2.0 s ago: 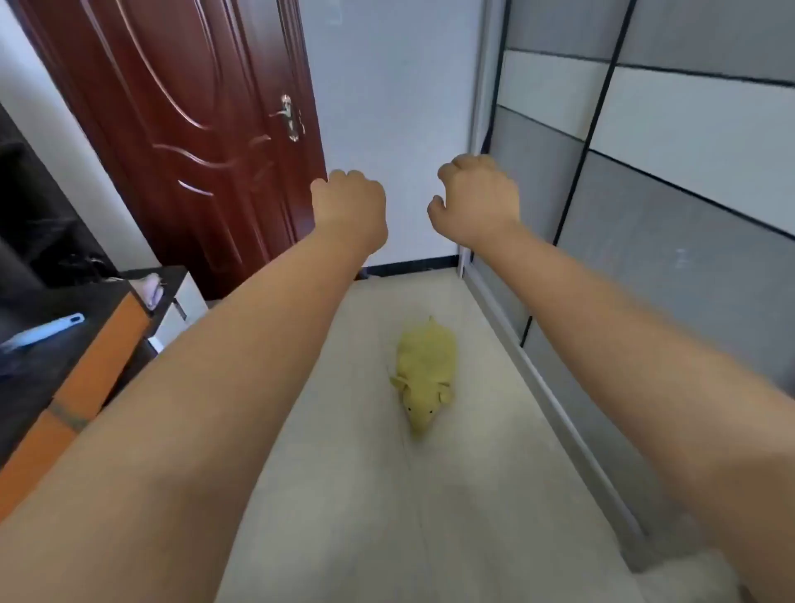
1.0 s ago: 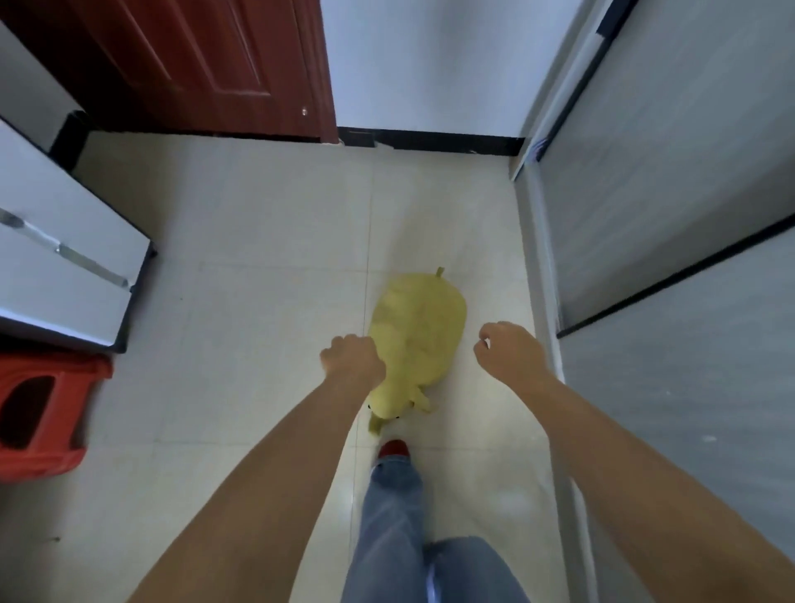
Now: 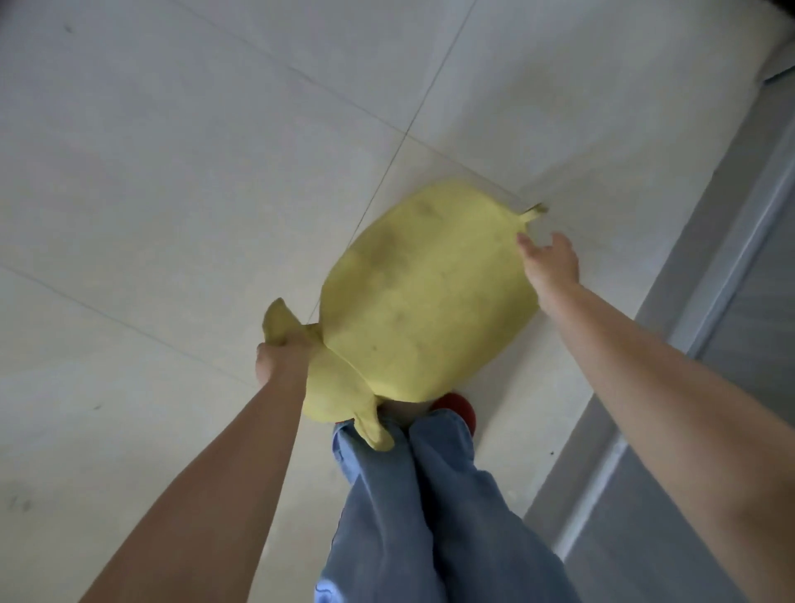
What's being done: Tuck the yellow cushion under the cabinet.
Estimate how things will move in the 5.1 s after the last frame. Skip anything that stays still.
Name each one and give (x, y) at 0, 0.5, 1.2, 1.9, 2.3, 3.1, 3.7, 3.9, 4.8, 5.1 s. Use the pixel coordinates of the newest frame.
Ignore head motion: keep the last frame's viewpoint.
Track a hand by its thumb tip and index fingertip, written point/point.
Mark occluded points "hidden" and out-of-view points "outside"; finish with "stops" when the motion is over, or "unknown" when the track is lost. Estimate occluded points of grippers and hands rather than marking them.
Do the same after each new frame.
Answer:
yellow elephant-shaped cushion: (416, 305) (421, 303) (249, 431) outside outside outside outside outside outside outside
left hand: (288, 340)/(274, 353) (273, 335)/(282, 349) outside outside outside outside outside outside outside outside
right hand: (517, 233)/(550, 236) (522, 210)/(522, 214) (427, 301)/(443, 322) outside outside outside outside outside outside outside

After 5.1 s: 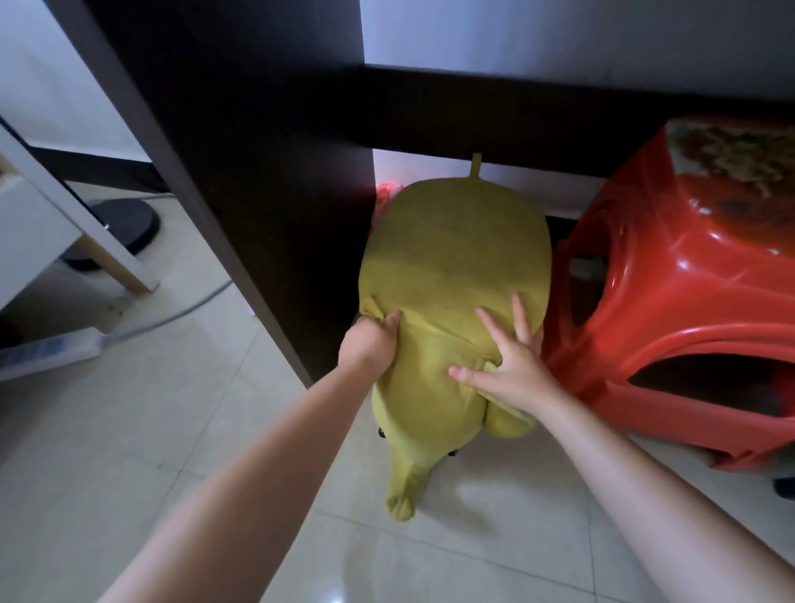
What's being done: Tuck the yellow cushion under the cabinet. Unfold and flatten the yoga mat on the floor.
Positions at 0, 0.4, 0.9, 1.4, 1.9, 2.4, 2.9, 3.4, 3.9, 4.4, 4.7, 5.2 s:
yellow elephant-shaped cushion: (450, 292) (451, 286) (535, 158) (535, 158) hidden hidden hidden hidden hidden hidden hidden hidden
left hand: (392, 308)/(375, 328) (394, 303)/(370, 321) (558, 281)/(584, 252) unknown
right hand: (449, 371)/(475, 305) (459, 342)/(474, 294) (756, 325)/(712, 306) unknown

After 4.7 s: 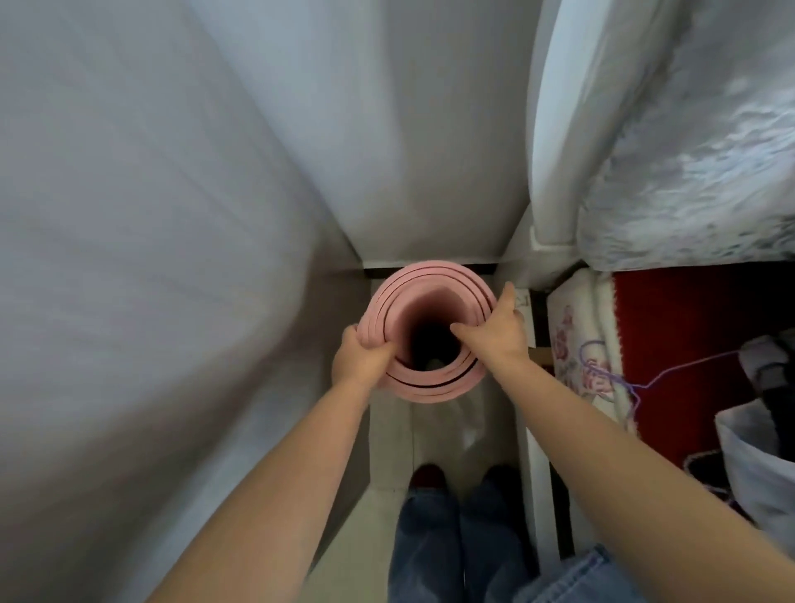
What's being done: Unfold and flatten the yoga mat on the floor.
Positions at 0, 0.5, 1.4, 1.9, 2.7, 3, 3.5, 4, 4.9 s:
pink yoga mat: (430, 331) (458, 424) outside outside outside outside outside outside outside
left hand: (391, 346)/(373, 330) (398, 476)/(391, 428) unknown
right hand: (452, 328)/(506, 283) (497, 472)/(531, 439) outside unknown

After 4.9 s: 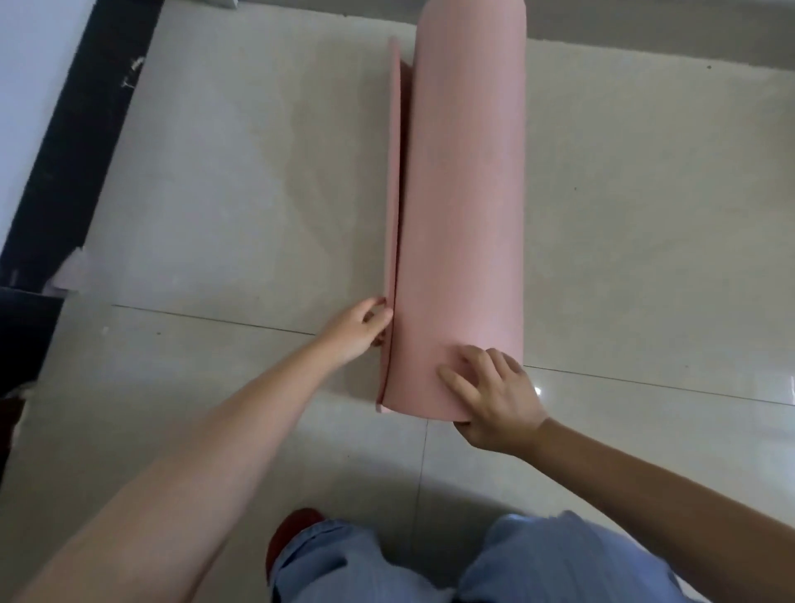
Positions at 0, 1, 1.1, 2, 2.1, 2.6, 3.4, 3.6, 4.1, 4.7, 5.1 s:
pink yoga mat: (457, 218) (364, 250) (328, 257) (191, 267) (196, 263) (223, 270) (271, 270) (279, 272) (324, 284) (414, 293) (479, 289)
left hand: (391, 311)/(384, 299) (262, 271)/(262, 262) (220, 277)/(222, 265) (75, 295)/(74, 298) (89, 306)/(87, 293) (119, 294)/(134, 292) (185, 309)/(159, 277) (188, 292)/(166, 255) (276, 311)/(277, 288) (470, 305)/(478, 285) (547, 309)/(523, 277)
right hand: (462, 417)/(445, 363) (355, 320)/(407, 277) (316, 324)/(372, 285) (172, 285)/(178, 246) (165, 270)/(175, 241) (222, 251)/(249, 223) (261, 249)/(283, 222) (272, 260)/(263, 246) (381, 268)/(404, 263) (544, 301)/(547, 284) (618, 326)/(620, 295)

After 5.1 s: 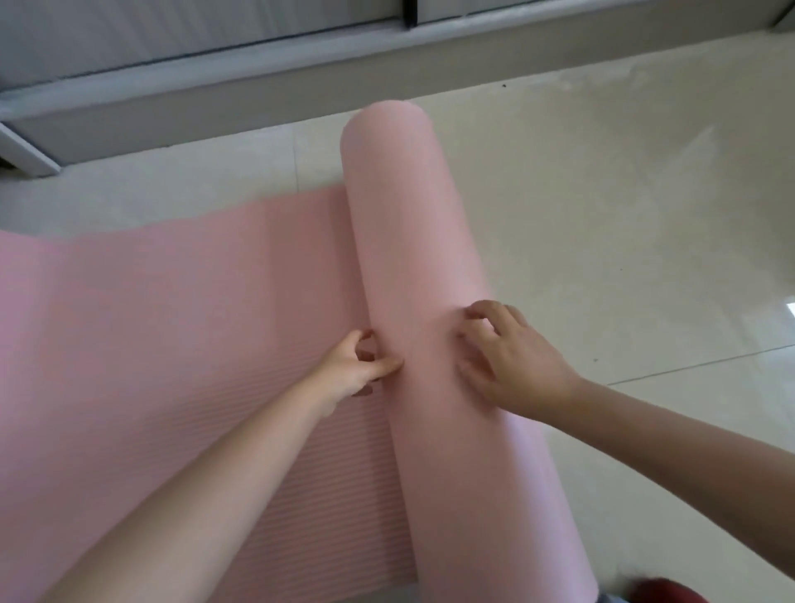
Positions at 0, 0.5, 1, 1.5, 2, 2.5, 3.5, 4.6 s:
pink yoga mat: (311, 367) (375, 349) (392, 331) (394, 331) (418, 338) (480, 340) (632, 300) outside
left hand: (400, 359)/(378, 331) (464, 312)/(421, 293) (523, 312)/(468, 310) (496, 304)/(479, 308) (515, 291)/(501, 301) (538, 288)/(533, 307) (735, 253)/(684, 280) outside
right hand: (459, 357)/(456, 321) (570, 330)/(559, 327) (566, 350)/(571, 314) (529, 355)/(566, 317) (585, 389)/(577, 365) (634, 354)/(646, 322) outside outside

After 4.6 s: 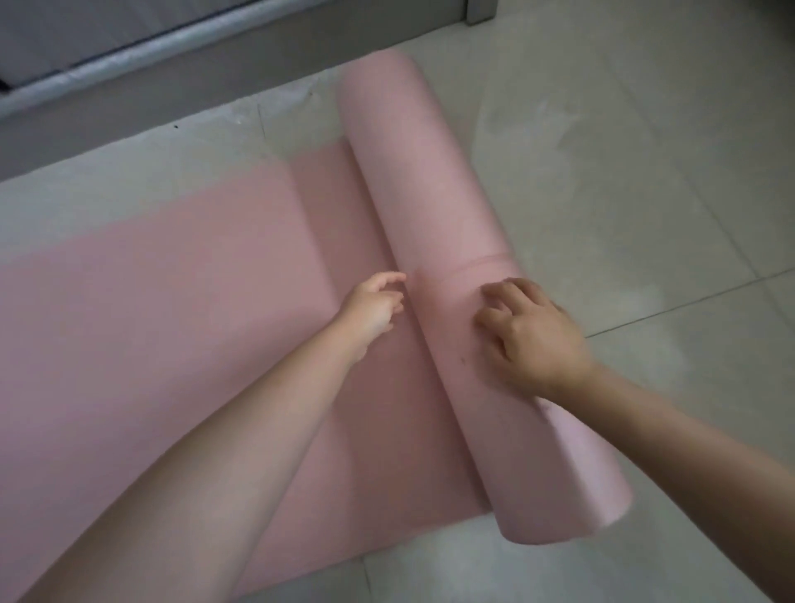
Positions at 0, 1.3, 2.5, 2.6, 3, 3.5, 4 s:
pink yoga mat: (298, 342) (399, 283) (543, 251) (556, 239) (591, 243) (578, 234) (476, 267)
left hand: (395, 302)/(409, 278) (464, 329)/(444, 272) (571, 198)/(555, 184) (607, 167)/(605, 149) (666, 166)/(667, 131) (608, 220)/(591, 194) (520, 298)/(508, 265)
right hand: (475, 336)/(477, 319) (619, 296)/(608, 267) (685, 243)/(721, 226) (691, 239)/(722, 224) (696, 234)/(720, 223) (692, 234)/(717, 224) (693, 241)/(722, 227)

